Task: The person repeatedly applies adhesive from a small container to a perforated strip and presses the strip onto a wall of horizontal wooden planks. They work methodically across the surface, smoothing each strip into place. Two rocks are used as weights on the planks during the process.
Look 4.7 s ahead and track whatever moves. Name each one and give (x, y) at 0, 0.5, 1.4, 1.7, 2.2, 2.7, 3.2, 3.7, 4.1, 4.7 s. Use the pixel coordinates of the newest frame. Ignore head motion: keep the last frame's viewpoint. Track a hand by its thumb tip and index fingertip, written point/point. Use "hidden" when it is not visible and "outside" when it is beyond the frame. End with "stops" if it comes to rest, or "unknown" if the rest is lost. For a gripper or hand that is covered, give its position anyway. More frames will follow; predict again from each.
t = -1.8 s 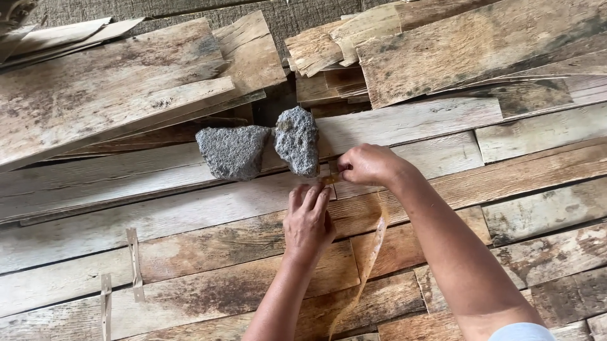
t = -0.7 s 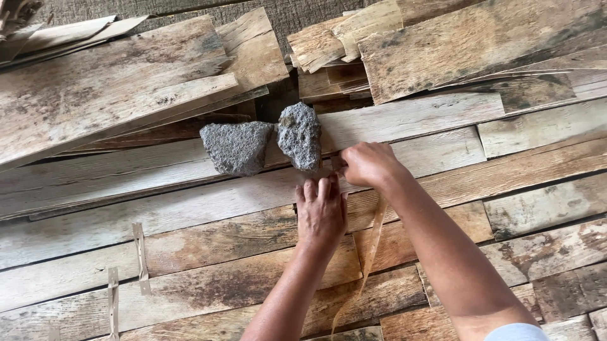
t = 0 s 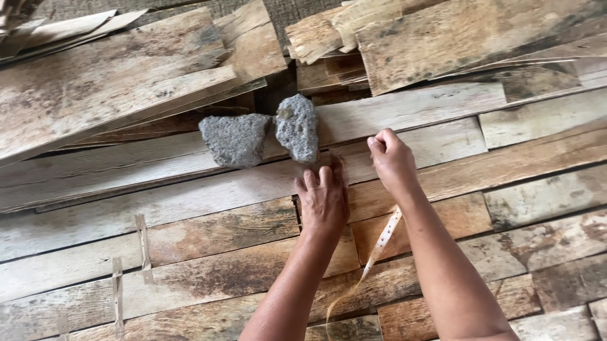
perforated brown paper tape strip: (381, 242) (383, 251) (384, 242) (402, 251) (385, 235) (382, 235) (383, 251) (376, 248) (373, 260) (378, 268)
left hand: (342, 191)/(335, 164) (330, 193)/(325, 176) (360, 181)/(355, 171) (341, 167)/(344, 165) (331, 202)/(326, 170) (344, 193)/(336, 165) (348, 199)/(343, 168) (344, 181)/(337, 161) (330, 188)/(323, 184) (383, 220)/(347, 164)
right hand: (370, 141)/(371, 149) (339, 163)/(365, 153) (344, 189)/(353, 165) (360, 187)/(359, 191) (342, 169)/(345, 171) (351, 172)/(353, 176) (352, 171)/(354, 175) (349, 162)/(365, 155) (348, 165)/(363, 158) (371, 179)/(368, 173)

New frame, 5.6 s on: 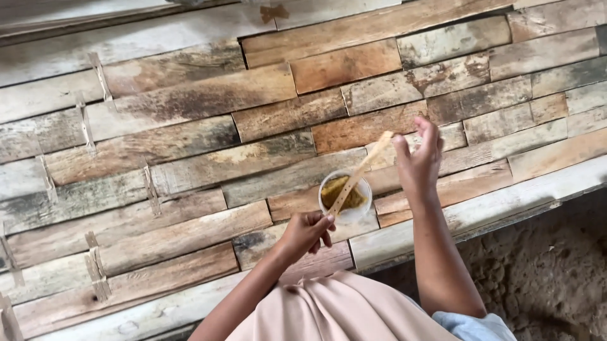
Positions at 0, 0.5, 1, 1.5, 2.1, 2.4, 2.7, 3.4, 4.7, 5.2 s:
perforated brown paper tape strip: (358, 173) (350, 176) (294, 200) (315, 146) (298, 24) (296, 23) (295, 25) (294, 81) (244, 67) (242, 66)
left hand: (333, 218)/(334, 230) (331, 214)/(334, 228) (304, 237)/(314, 248) (272, 144)/(269, 122) (242, 67)/(233, 45) (242, 67)/(234, 42) (243, 67)/(235, 42) (243, 64)/(245, 43) (237, 26)/(230, 25) (227, 21)/(226, 13)
right hand: (398, 137)/(416, 120) (353, 223)/(326, 199) (336, 211)/(328, 205) (331, 72)/(325, 57) (272, 64)/(280, 36) (271, 63)/(281, 36) (270, 65)/(279, 38) (282, 10)/(269, 0) (239, 73)/(239, 77) (240, 71)/(240, 77)

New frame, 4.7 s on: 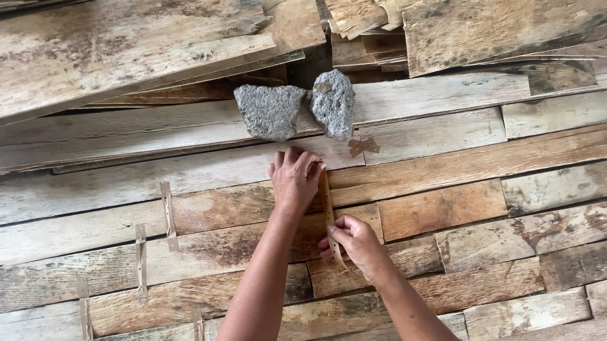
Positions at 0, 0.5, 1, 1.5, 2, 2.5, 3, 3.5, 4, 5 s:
perforated brown paper tape strip: (330, 216) (329, 218) (332, 225) (333, 232) (335, 231) (336, 230) (333, 225) (364, 194) (362, 155) (410, 245)
left hand: (324, 165)/(315, 161) (318, 166)/(321, 163) (327, 183)/(324, 165) (332, 200)/(325, 164) (333, 209)/(325, 164) (333, 215)/(324, 165) (337, 225)/(325, 164) (335, 226)/(324, 163) (336, 227)/(318, 158) (347, 231)/(325, 161)
right hand: (328, 229)/(327, 232) (328, 225)/(325, 228) (328, 220)/(328, 230) (326, 221)/(327, 231) (327, 221)/(327, 232) (328, 224)/(329, 233) (330, 229)/(331, 239) (349, 190)/(359, 187) (318, 168)/(360, 158) (319, 227)/(356, 193)

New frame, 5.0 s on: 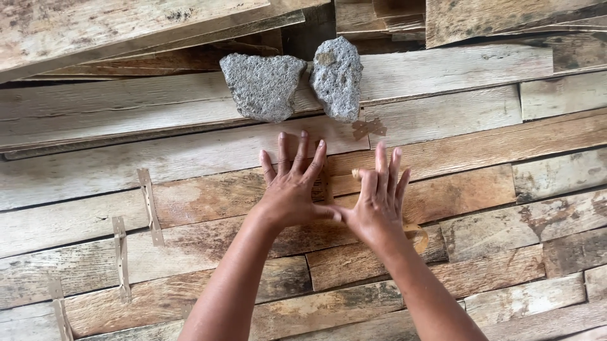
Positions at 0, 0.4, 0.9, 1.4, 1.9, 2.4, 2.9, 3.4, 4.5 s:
perforated brown paper tape strip: (415, 237) (420, 244) (418, 238) (422, 242) (424, 241) (426, 237) (428, 243) (425, 239) (433, 232)
left hand: (348, 223)/(324, 144) (336, 171)/(365, 156) (389, 160)/(404, 129) (405, 142)/(423, 109) (367, 149)/(390, 123) (377, 154)/(404, 140) (346, 125)/(361, 99) (383, 171)/(410, 147) (327, 202)/(316, 161)
right hand: (317, 217)/(357, 180) (325, 221)/(355, 193) (330, 223)/(356, 201) (329, 220)/(352, 204) (336, 225)/(358, 206) (342, 224)/(360, 210) (336, 223)/(356, 197) (337, 221)/(358, 204) (336, 195)/(361, 176)

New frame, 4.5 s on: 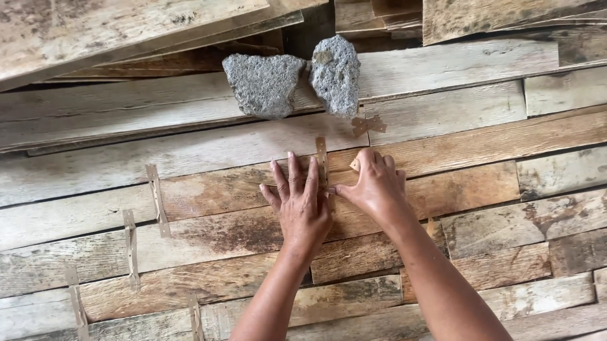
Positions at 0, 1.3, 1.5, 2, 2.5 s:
perforated brown paper tape strip: (431, 227) (422, 212) (355, 151) (429, 220) (416, 206)
left hand: (325, 197)/(314, 158) (328, 201)/(332, 193) (323, 199)/(323, 180) (324, 199)/(321, 174) (326, 203)/(332, 190)
right hand: (335, 191)/(360, 172) (322, 163)/(353, 151) (333, 185)/(356, 161) (331, 185)/(351, 159) (323, 157)/(352, 148)

